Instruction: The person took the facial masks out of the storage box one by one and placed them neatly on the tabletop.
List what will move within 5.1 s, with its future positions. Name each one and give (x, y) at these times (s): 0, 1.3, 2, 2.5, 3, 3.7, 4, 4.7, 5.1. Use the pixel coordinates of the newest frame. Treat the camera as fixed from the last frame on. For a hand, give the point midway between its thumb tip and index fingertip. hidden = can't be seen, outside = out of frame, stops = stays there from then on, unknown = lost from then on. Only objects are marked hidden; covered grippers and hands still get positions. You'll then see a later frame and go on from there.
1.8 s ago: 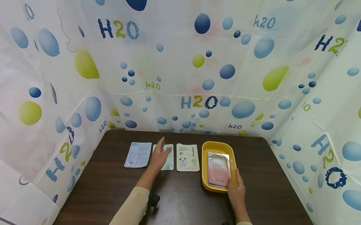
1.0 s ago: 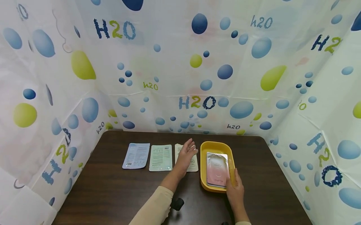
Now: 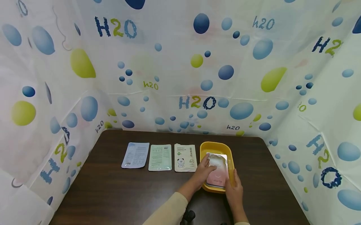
pink and silver facial mask packet: (217, 170) (220, 170) (218, 169) (213, 163) (204, 155) (188, 154) (174, 152) (151, 157) (138, 167)
left hand: (209, 159) (213, 163) (212, 162) (205, 157) (192, 147) (177, 144) (165, 141) (141, 146) (127, 154)

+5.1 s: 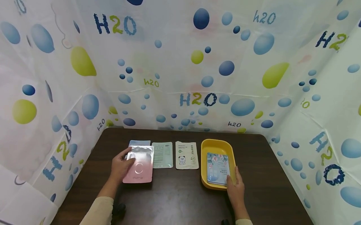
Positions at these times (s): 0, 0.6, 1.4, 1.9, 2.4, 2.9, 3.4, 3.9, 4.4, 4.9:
pink and silver facial mask packet: (139, 164) (130, 179) (129, 185) stops
left hand: (129, 152) (121, 168) (121, 179) (121, 178) (119, 168) (127, 151) (144, 145) (163, 140) (182, 139) (196, 143)

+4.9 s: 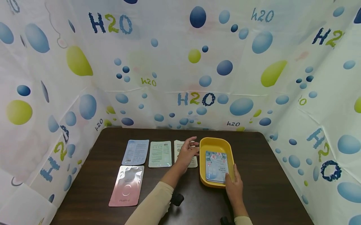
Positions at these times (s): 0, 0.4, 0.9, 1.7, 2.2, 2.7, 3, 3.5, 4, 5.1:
blue floral facial mask packet: (217, 166) (217, 166) (217, 167) (218, 167) (219, 168) (219, 168) (218, 166) (212, 157) (198, 151) (167, 167)
left hand: (194, 142) (201, 146) (209, 152) (210, 153) (212, 155) (212, 156) (211, 154) (201, 145) (187, 138) (159, 155)

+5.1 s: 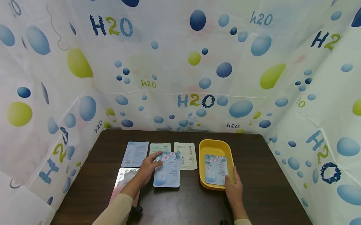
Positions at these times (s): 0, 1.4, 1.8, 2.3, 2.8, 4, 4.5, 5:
blue floral facial mask packet: (167, 169) (157, 185) stops
left hand: (158, 157) (149, 180) (149, 182) (151, 176) (156, 169) (189, 148) (199, 148) (205, 153)

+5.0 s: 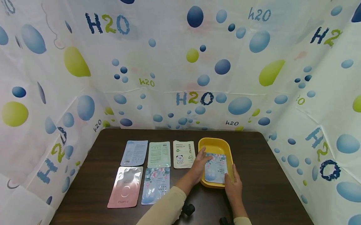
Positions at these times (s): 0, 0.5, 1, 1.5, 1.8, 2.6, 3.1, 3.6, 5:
blue floral facial mask packet: (216, 168) (216, 169) (218, 168) (218, 169) (217, 168) (209, 157) (198, 155) (186, 159) (185, 186)
left hand: (204, 151) (208, 153) (209, 154) (212, 157) (212, 157) (198, 147) (188, 144) (176, 148) (179, 176)

